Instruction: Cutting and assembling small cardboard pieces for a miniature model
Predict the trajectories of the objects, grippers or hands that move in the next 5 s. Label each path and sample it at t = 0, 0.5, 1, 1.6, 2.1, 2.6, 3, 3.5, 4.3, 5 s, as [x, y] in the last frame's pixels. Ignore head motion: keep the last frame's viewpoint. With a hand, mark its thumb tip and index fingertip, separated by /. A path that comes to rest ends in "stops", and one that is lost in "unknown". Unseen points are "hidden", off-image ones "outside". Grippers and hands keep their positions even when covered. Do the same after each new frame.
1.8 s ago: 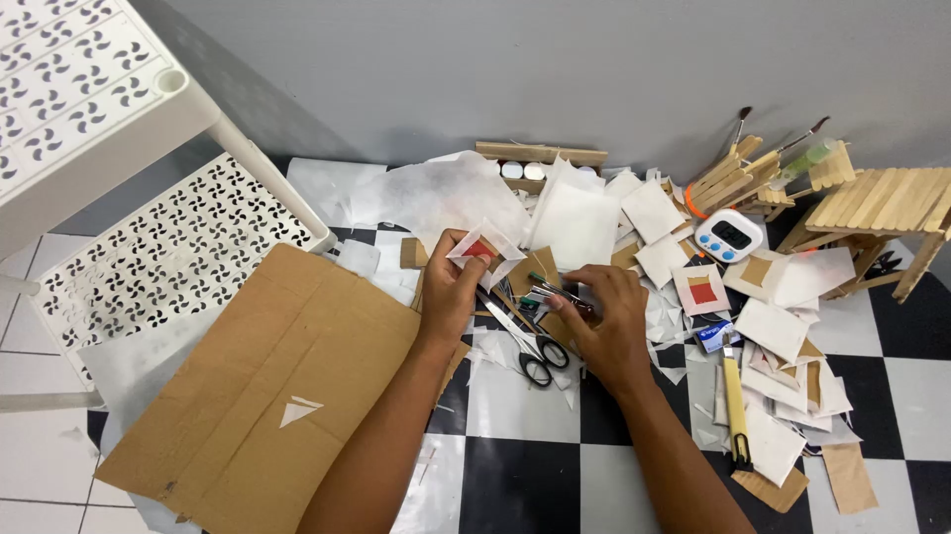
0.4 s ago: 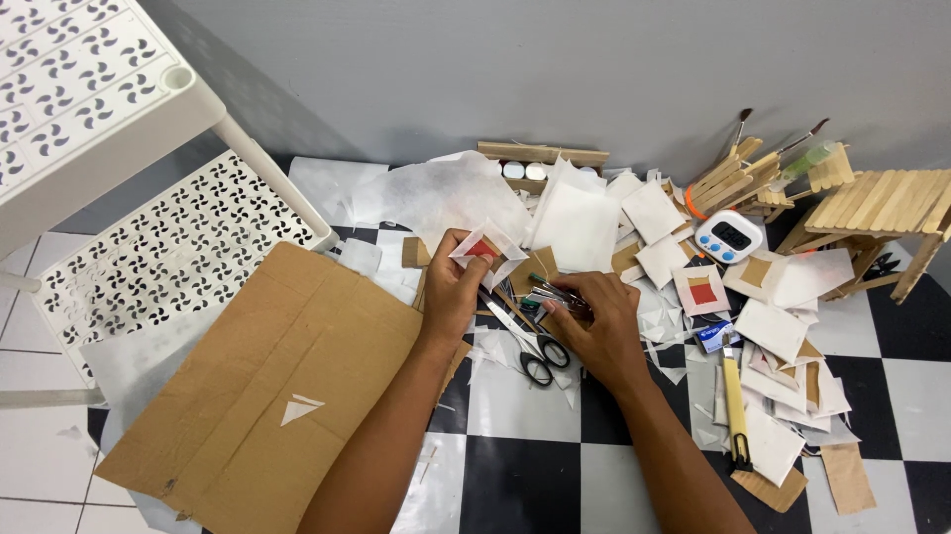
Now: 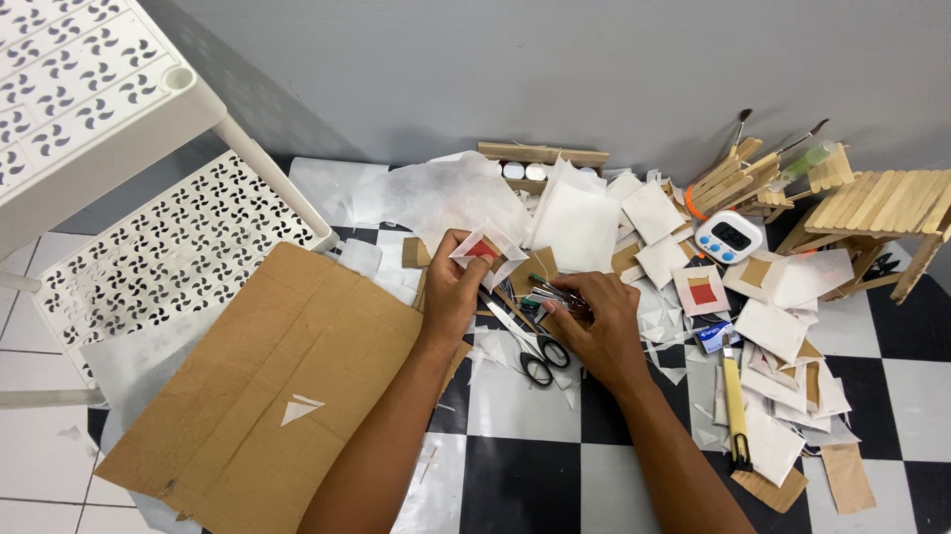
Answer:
small white-edged card with red centre: [487, 254] [488, 254] [487, 252] [487, 253] [488, 253] [496, 256] [517, 257] [546, 274] [531, 290] [553, 278]
green and metal stapler: [560, 300] [560, 300] [560, 298] [560, 300] [561, 300] [558, 302] [588, 289] [595, 305] [577, 323] [569, 332]
left hand: [489, 262]/[482, 253] [490, 261]/[483, 253] [490, 261]/[481, 252] [490, 261]/[483, 253] [490, 261]/[483, 253] [497, 262]/[492, 254] [517, 263]/[516, 259] [540, 293]/[538, 279] [511, 285]/[526, 278] [539, 291]/[535, 260]
right hand: [543, 304]/[552, 283] [542, 305]/[552, 283] [543, 304]/[552, 282] [543, 304]/[552, 284] [544, 304]/[552, 283] [544, 305]/[552, 281] [567, 297]/[578, 264] [561, 296]/[567, 300] [546, 311]/[560, 267] [573, 292]/[587, 268]

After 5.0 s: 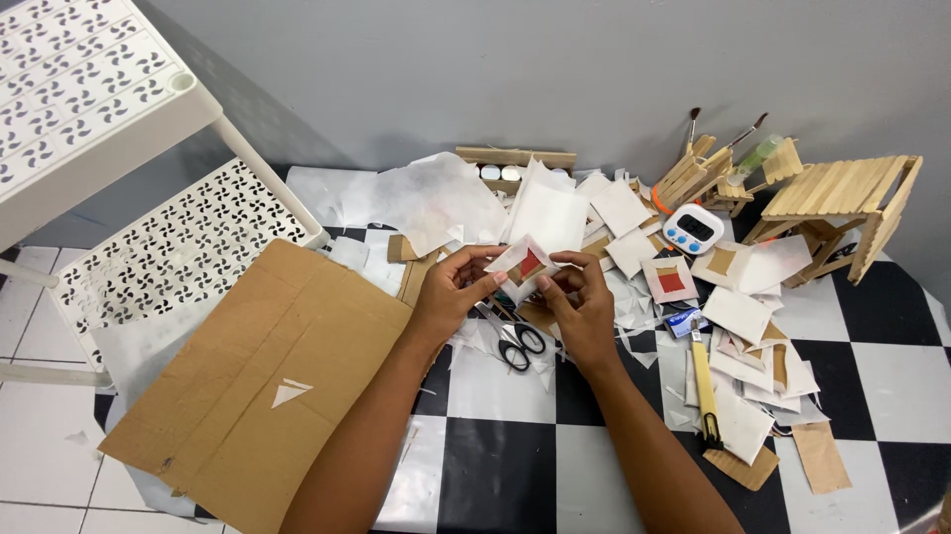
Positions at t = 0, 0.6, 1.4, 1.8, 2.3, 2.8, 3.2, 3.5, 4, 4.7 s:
small white-edged card with red centre: [523, 267] [608, 229] [618, 234] stops
green and metal stapler: [513, 301] [513, 301] [513, 301] [549, 291] [546, 288] [539, 287] [534, 285] stops
small brown cardboard rectangle: [510, 262] [510, 262] [510, 262] [510, 262] [502, 267] [523, 280] [535, 270] [554, 260] stops
irregular translucent white paper sheet: [438, 202] [438, 202] [438, 202] [421, 198] [416, 203] [433, 199] [436, 201] [441, 207] [449, 204] [447, 200]
left hand: [506, 276]/[503, 248] [470, 252]/[470, 241] [463, 268]/[467, 249] [500, 274]/[499, 252] [496, 273]/[498, 246] [497, 269]/[477, 232] [474, 259]/[474, 251] [473, 263]/[476, 258] [477, 268]/[482, 263] [482, 268]/[487, 264]
right hand: [539, 278]/[552, 255] [620, 250]/[629, 247] [514, 309]/[519, 280] [537, 290]/[551, 270] [532, 289]/[545, 262] [534, 288]/[540, 264] [544, 277]/[551, 268] [554, 276]/[564, 270] [554, 279]/[565, 269] [561, 278]/[587, 239]

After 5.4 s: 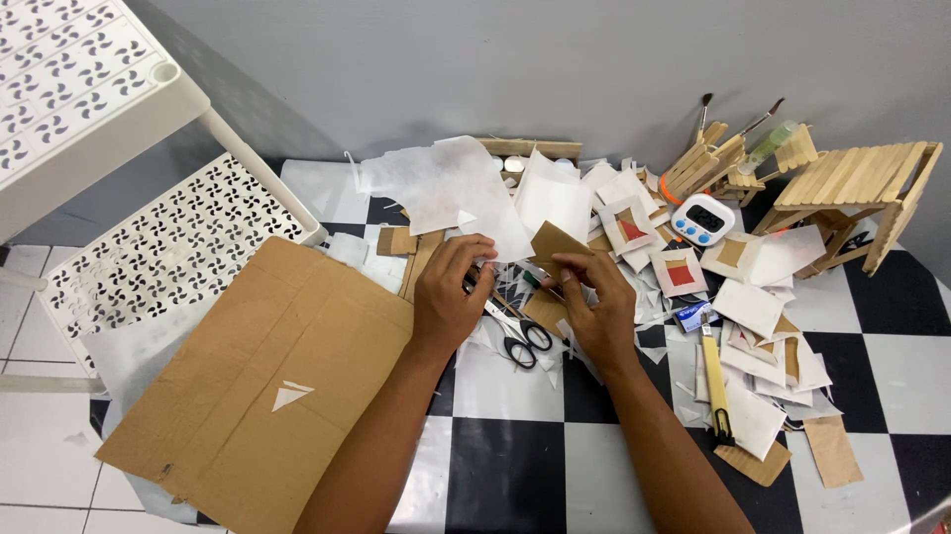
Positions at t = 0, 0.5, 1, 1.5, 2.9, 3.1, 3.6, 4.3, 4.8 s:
small brown cardboard rectangle: [560, 249] [563, 245] [566, 246] [563, 256] [560, 256] [559, 259] [558, 261] [547, 275] [543, 279]
irregular translucent white paper sheet: [452, 193] [465, 196] [478, 200] [484, 196] [484, 219] [477, 209] [476, 214] [460, 227] [458, 227]
left hand: [490, 263]/[494, 259] [504, 270]/[507, 267] [522, 287]/[525, 283] [523, 284]/[524, 282] [501, 264]/[498, 256] [495, 256]/[488, 241] [489, 251]/[482, 239] [497, 263]/[498, 259] [498, 258]/[493, 250]
right hand: [568, 269]/[555, 257] [536, 282]/[552, 247] [542, 279]/[555, 244] [539, 277]/[555, 264] [550, 268]/[557, 273] [551, 272]/[554, 278] [554, 270]/[554, 277] [545, 279]/[540, 288] [540, 281]/[538, 288]

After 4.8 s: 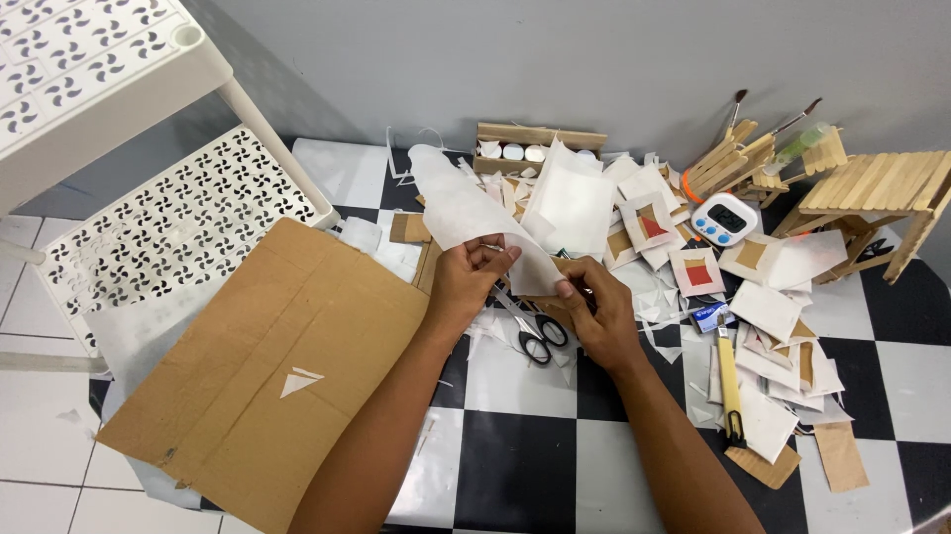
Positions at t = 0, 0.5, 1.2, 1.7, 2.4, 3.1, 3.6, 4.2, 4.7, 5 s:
small brown cardboard rectangle: [563, 274] [562, 274] hidden hidden hidden [597, 243] [574, 251] [554, 267] stops
irregular translucent white paper sheet: [475, 217] [476, 217] [487, 229] [511, 258] [497, 237] [477, 235] [457, 228] [464, 243] [472, 248] [505, 244]
left hand: [515, 251]/[510, 242] [517, 253]/[509, 247] [518, 259]/[493, 227] [480, 235]/[478, 237] [464, 239]/[461, 248] [470, 247]/[458, 253] [447, 227]/[437, 231] [451, 211]/[430, 207] [469, 225]/[456, 214] [466, 226]/[488, 223]
right hand: [560, 277]/[557, 284] [560, 278]/[559, 285] [571, 283]/[568, 273] [566, 284]/[556, 281] [575, 281]/[575, 244] [605, 252]/[631, 227] [582, 260]/[597, 257] [565, 274]/[571, 269] [578, 268]/[573, 264] [576, 270]/[576, 263]

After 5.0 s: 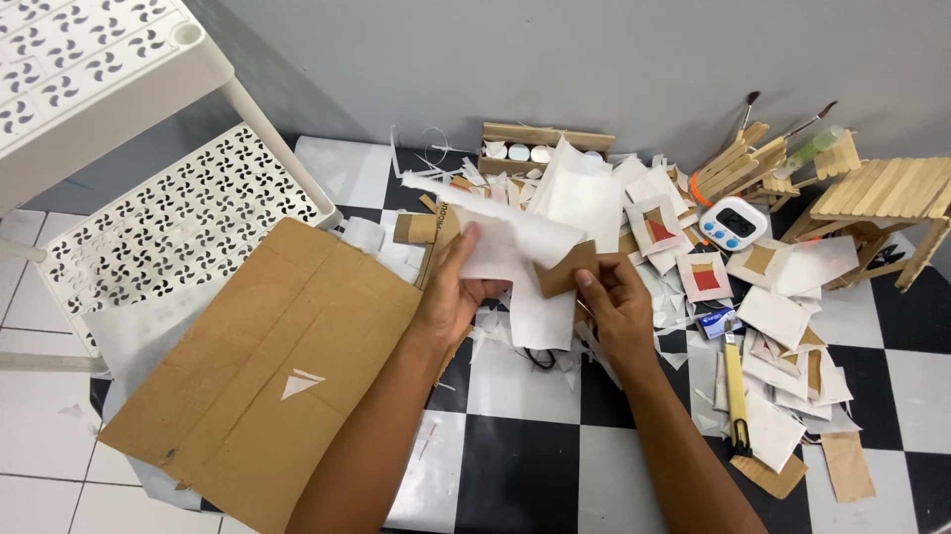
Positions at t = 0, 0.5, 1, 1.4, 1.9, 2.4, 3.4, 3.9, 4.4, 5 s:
small brown cardboard rectangle: [565, 270] [582, 258] [535, 287] [530, 281] [514, 301] [517, 295] [514, 283] [516, 281] [516, 281] [479, 247]
irregular translucent white paper sheet: [508, 246] [502, 230] [481, 221] [473, 219] [476, 220] [474, 222] [466, 221] [467, 221] [467, 221] [440, 209]
left hand: [470, 228]/[492, 225] [530, 266]/[537, 290] [516, 243]/[509, 272] [512, 264]/[517, 273] [516, 277]/[519, 276] [508, 290]/[508, 281] [517, 281]/[517, 270] [523, 278]/[528, 260] [523, 278]/[528, 259] [477, 241]/[476, 227]
right hand: [580, 273]/[581, 266] [596, 265]/[601, 262] [559, 287]/[547, 292] [534, 305]/[531, 279] [528, 319]/[514, 295] [525, 317]/[523, 293] [543, 293]/[557, 267] [547, 292]/[555, 275] [546, 291]/[554, 274] [544, 292]/[576, 268]

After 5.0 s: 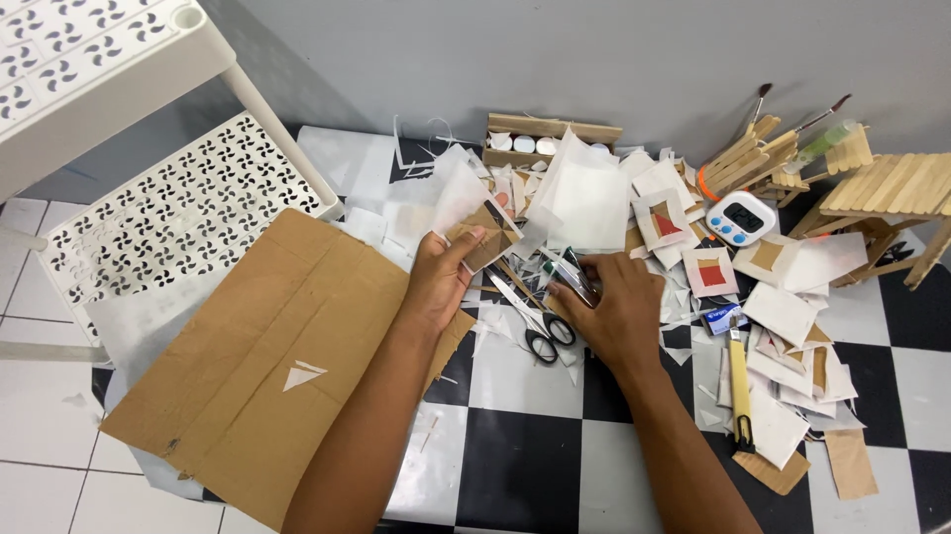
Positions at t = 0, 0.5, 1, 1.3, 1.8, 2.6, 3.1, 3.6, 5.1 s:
green and metal stapler: [569, 276] [556, 279] [544, 283] [548, 284] [560, 281] [555, 270] [538, 273] [535, 271] [529, 271]
small brown cardboard rectangle: [483, 239] [482, 238] [494, 244] [499, 247] [503, 248] [507, 256] [504, 252] stops
left hand: [481, 233]/[480, 218] [480, 234]/[478, 218] [499, 237]/[503, 203] [503, 240]/[511, 206] [505, 243]/[511, 211] [522, 241]/[519, 243] [514, 237]/[520, 211] [511, 239]/[521, 208] [522, 228]/[524, 211]
right hand: [548, 284]/[581, 261] [541, 292]/[559, 261] [542, 295]/[554, 267] [538, 296]/[561, 269] [539, 295]/[562, 268] [549, 275]/[549, 241] [540, 289]/[541, 259] [542, 286]/[541, 266] [536, 285]/[536, 267]

